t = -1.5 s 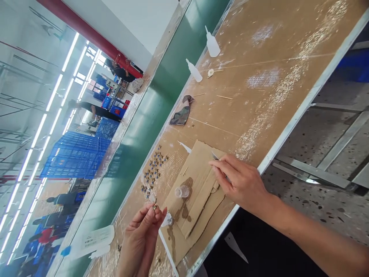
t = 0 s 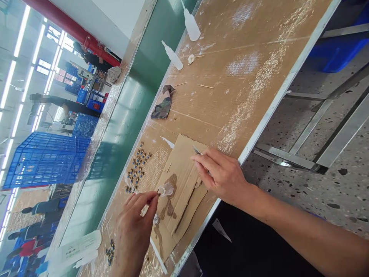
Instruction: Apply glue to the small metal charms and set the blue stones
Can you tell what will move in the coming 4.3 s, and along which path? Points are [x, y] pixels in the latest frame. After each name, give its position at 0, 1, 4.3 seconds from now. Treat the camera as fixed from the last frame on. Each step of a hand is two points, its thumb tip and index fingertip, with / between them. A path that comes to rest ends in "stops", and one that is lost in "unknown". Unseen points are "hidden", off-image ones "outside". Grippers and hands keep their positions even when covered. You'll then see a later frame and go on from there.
small metal charm: [159, 194] [130, 244] [138, 276]
small white-handled blade tool: [201, 156] [204, 163] [210, 170]
left hand: [157, 196]/[159, 196] [127, 254]/[125, 251] outside
right hand: [199, 162]/[193, 161] [198, 167]/[192, 163] [200, 171]/[197, 160]

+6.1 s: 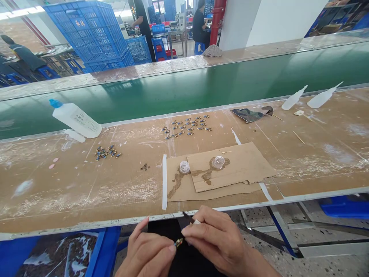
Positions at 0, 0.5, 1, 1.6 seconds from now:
small metal charm: hidden hidden [163, 227] [154, 217]
small white-handled blade tool: [195, 222] [200, 219] [201, 220] [278, 186]
right hand: [193, 236]/[186, 233] [195, 232]/[188, 229] [196, 233]/[187, 229] [261, 186]/[263, 177]

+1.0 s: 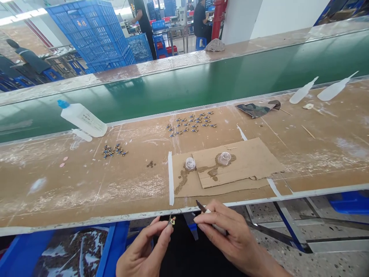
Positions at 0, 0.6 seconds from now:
small metal charm: [172, 221] [162, 212]
small white-handled blade tool: [209, 214] [287, 180]
left hand: [169, 229]/[165, 227] [159, 229]/[162, 222]
right hand: [204, 227]/[196, 223] [270, 180]/[271, 172]

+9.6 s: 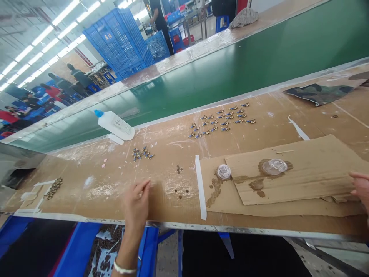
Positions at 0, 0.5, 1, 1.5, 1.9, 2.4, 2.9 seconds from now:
small metal charm: hidden hidden [154, 164] [288, 162] [301, 157] [308, 156] [318, 156]
left hand: [149, 183]/[151, 180] [138, 155]/[135, 152] [155, 165]/[151, 160] [291, 163]/[276, 164] [308, 158]/[292, 161] [317, 158]/[296, 161] [328, 158]/[307, 162]

